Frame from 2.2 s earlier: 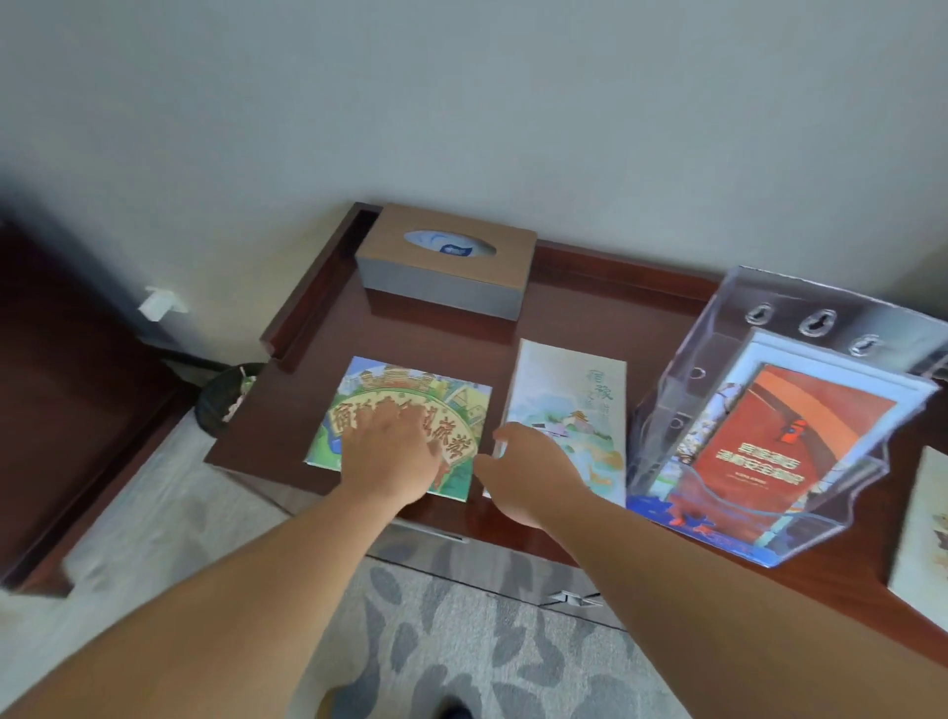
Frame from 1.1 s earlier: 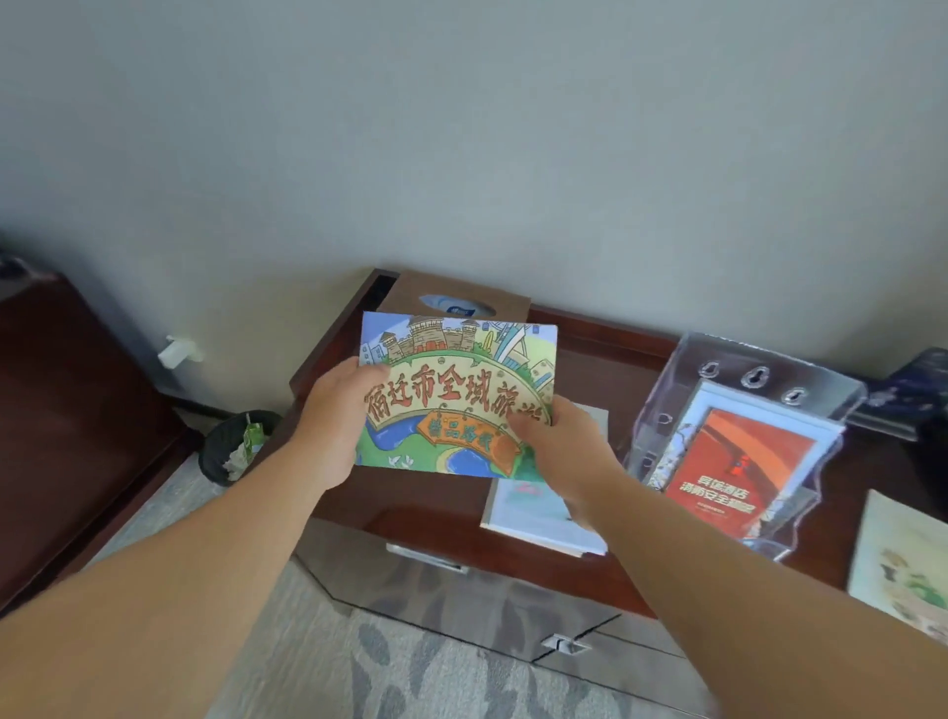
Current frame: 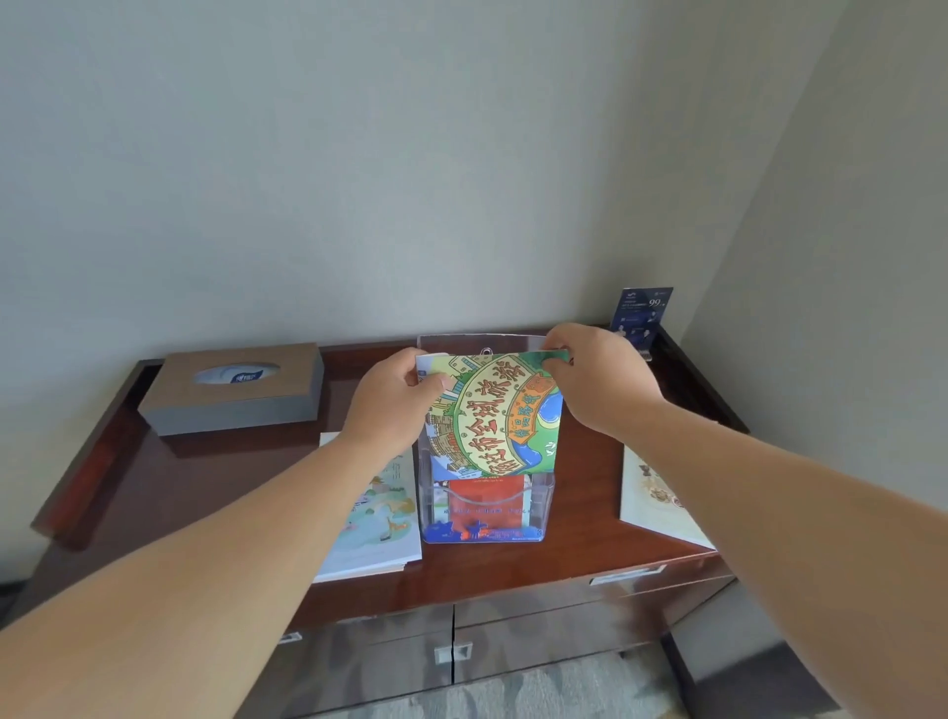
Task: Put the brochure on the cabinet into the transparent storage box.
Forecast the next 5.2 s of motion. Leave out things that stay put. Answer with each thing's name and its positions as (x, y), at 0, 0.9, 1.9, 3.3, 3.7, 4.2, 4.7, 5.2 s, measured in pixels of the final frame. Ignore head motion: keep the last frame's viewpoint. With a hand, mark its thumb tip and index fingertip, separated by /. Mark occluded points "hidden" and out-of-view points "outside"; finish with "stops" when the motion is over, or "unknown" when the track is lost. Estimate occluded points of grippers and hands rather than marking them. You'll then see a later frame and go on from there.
colorful green cartoon map brochure: (492, 414) (487, 472) stops
pale blue landscape booklet: (372, 504) (372, 504) (372, 504) (338, 459) (352, 315) (480, 245) (485, 326) (484, 350)
left hand: (443, 373)/(449, 369) (426, 410)/(423, 416) (331, 488)/(321, 487) (281, 490)/(284, 471) (285, 334)/(288, 310) (419, 259)/(418, 247) (422, 313)/(429, 310) (418, 321)/(419, 329)
right hand: (551, 353)/(541, 352) (562, 420)/(548, 410) (449, 497)/(437, 492) (384, 472)/(379, 480) (410, 337)/(405, 330) (542, 241)/(535, 238) (544, 296)/(536, 295) (546, 314)/(535, 314)

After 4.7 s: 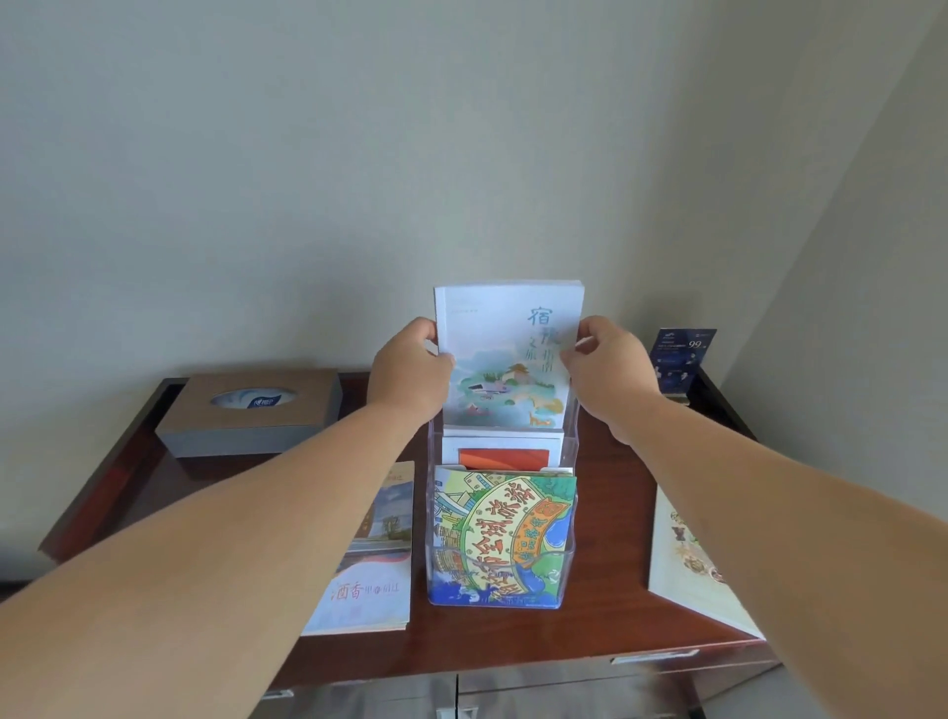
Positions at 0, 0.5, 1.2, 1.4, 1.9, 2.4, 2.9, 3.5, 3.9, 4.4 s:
pale blue landscape booklet: (507, 371) (505, 395) (500, 388) stops
cream food illustration booklet: (690, 559) (690, 559) (690, 559) (690, 559) (690, 559) (786, 544) (778, 535) (873, 430) (655, 315) (497, 311)
left hand: (440, 355)/(447, 352) (436, 363)/(436, 371) (489, 299)/(482, 284) (594, 326)/(595, 311) (722, 476)/(716, 466) (680, 532)/(659, 522) (679, 515)/(680, 513) (716, 387)/(709, 392) (548, 290)/(545, 292) (439, 308)/(432, 303)
right hand: (573, 342)/(563, 341) (573, 361)/(562, 360) (605, 360)/(608, 338) (667, 378)/(669, 361) (809, 497)/(802, 479) (753, 565)/(754, 556) (744, 557)/(743, 561) (807, 414)/(798, 412) (664, 299)/(662, 296) (558, 293)/(564, 295)

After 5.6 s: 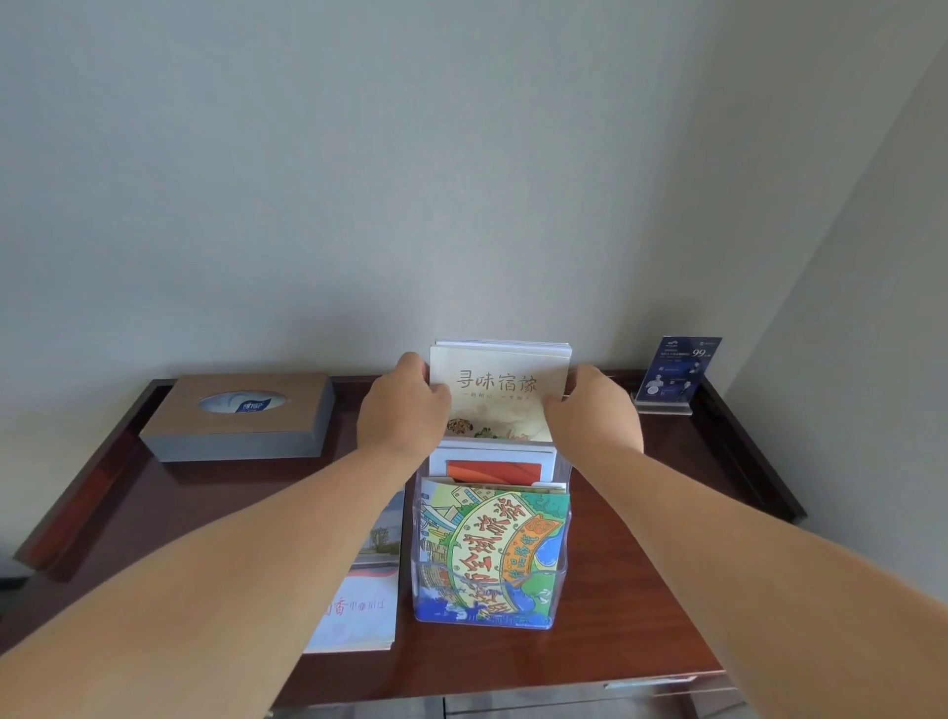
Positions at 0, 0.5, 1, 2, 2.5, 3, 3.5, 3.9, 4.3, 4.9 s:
brochure stack with wine jar cover: (366, 574) (366, 574) (366, 574) (338, 554) (340, 553) (339, 555) (273, 509) (273, 508) (272, 510) (341, 322)
left hand: (433, 379)/(427, 383) (436, 367)/(436, 383) (437, 367)/(433, 395) (293, 543)/(287, 556) (308, 537)/(308, 545) (308, 542)/(316, 539) (261, 511)/(279, 484) (258, 510)/(259, 480) (232, 523)/(247, 488) (298, 320)/(314, 293)
right hand: (559, 390)/(562, 389) (563, 377)/(565, 392) (559, 380)/(565, 389) (325, 572)/(341, 581) (342, 563)/(354, 573) (345, 565)/(359, 566) (337, 489)/(330, 492) (333, 493)/(330, 487) (336, 492)/(329, 489) (423, 300)/(433, 316)

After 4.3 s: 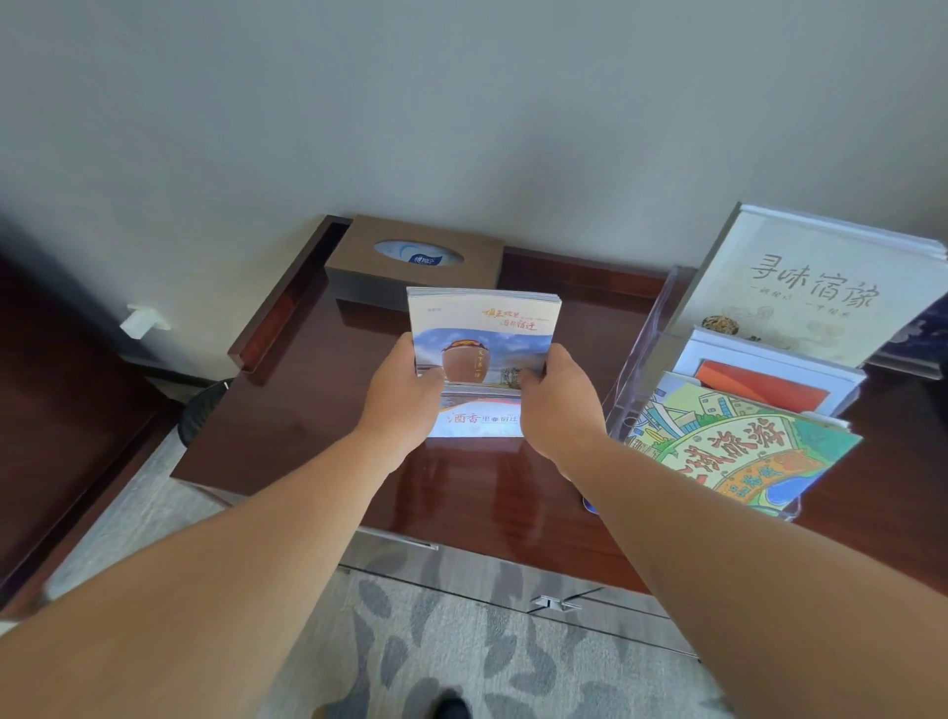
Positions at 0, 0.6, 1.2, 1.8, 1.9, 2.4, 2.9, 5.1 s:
brochure stack with wine jar cover: (480, 368) (738, 122) (924, 213) (849, 284) (838, 291) (782, 320) (783, 323) (772, 319)
left hand: (429, 371)/(446, 339) (616, 128)/(643, 91) (797, 197)/(816, 172) (746, 268)/(771, 255) (733, 278)/(754, 285) (684, 314)/(675, 314) (695, 287)/(689, 296) (666, 292)/(678, 278)
right hand: (535, 366)/(527, 362) (829, 116)/(830, 146) outside (910, 307)/(920, 326) (898, 320)/(912, 347) (863, 351)/(831, 364) (867, 333)/(837, 347) (869, 369)/(841, 362)

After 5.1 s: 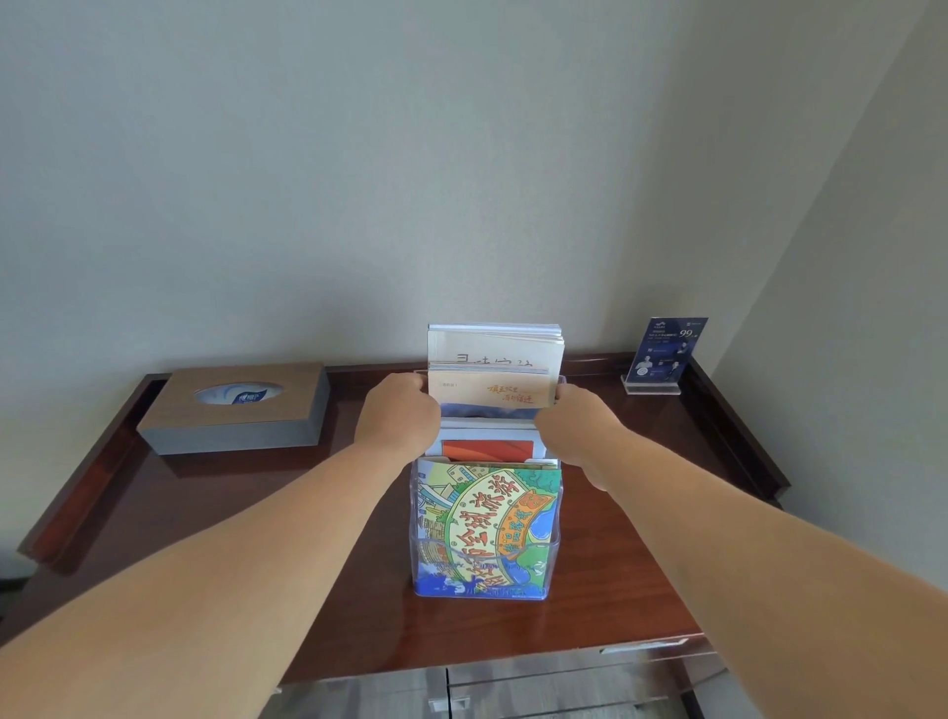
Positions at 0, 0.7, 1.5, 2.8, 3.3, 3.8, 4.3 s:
colorful green cartoon map brochure: (486, 528) (486, 528) (481, 514) (482, 375) (481, 372) (485, 371) (494, 369)
pale blue landscape booklet: (495, 328) (495, 328) (493, 318) (477, 234) (476, 230) (479, 229) (486, 223)
cream food illustration booklet: (495, 353) (495, 353) (493, 340) (478, 252) (478, 249) (480, 246) (487, 239)
brochure stack with wine jar cover: (492, 396) (490, 393) (488, 381) (476, 282) (475, 279) (477, 276) (486, 271)
transparent tiered storage box: (487, 485) (487, 485) (483, 471) (482, 344) (481, 342) (485, 342) (494, 338)
left hand: (415, 392)/(431, 376) (407, 486)/(426, 495) (410, 491)/(435, 497) (429, 373)/(452, 368) (433, 369)/(453, 365) (445, 361)/(454, 359) (453, 349)/(453, 340)
right hand: (555, 418)/(551, 414) (542, 458)/(535, 478) (548, 438)/(525, 478) (527, 325)/(515, 352) (521, 320)/(510, 349) (524, 321)/(521, 349) (531, 312)/(537, 328)

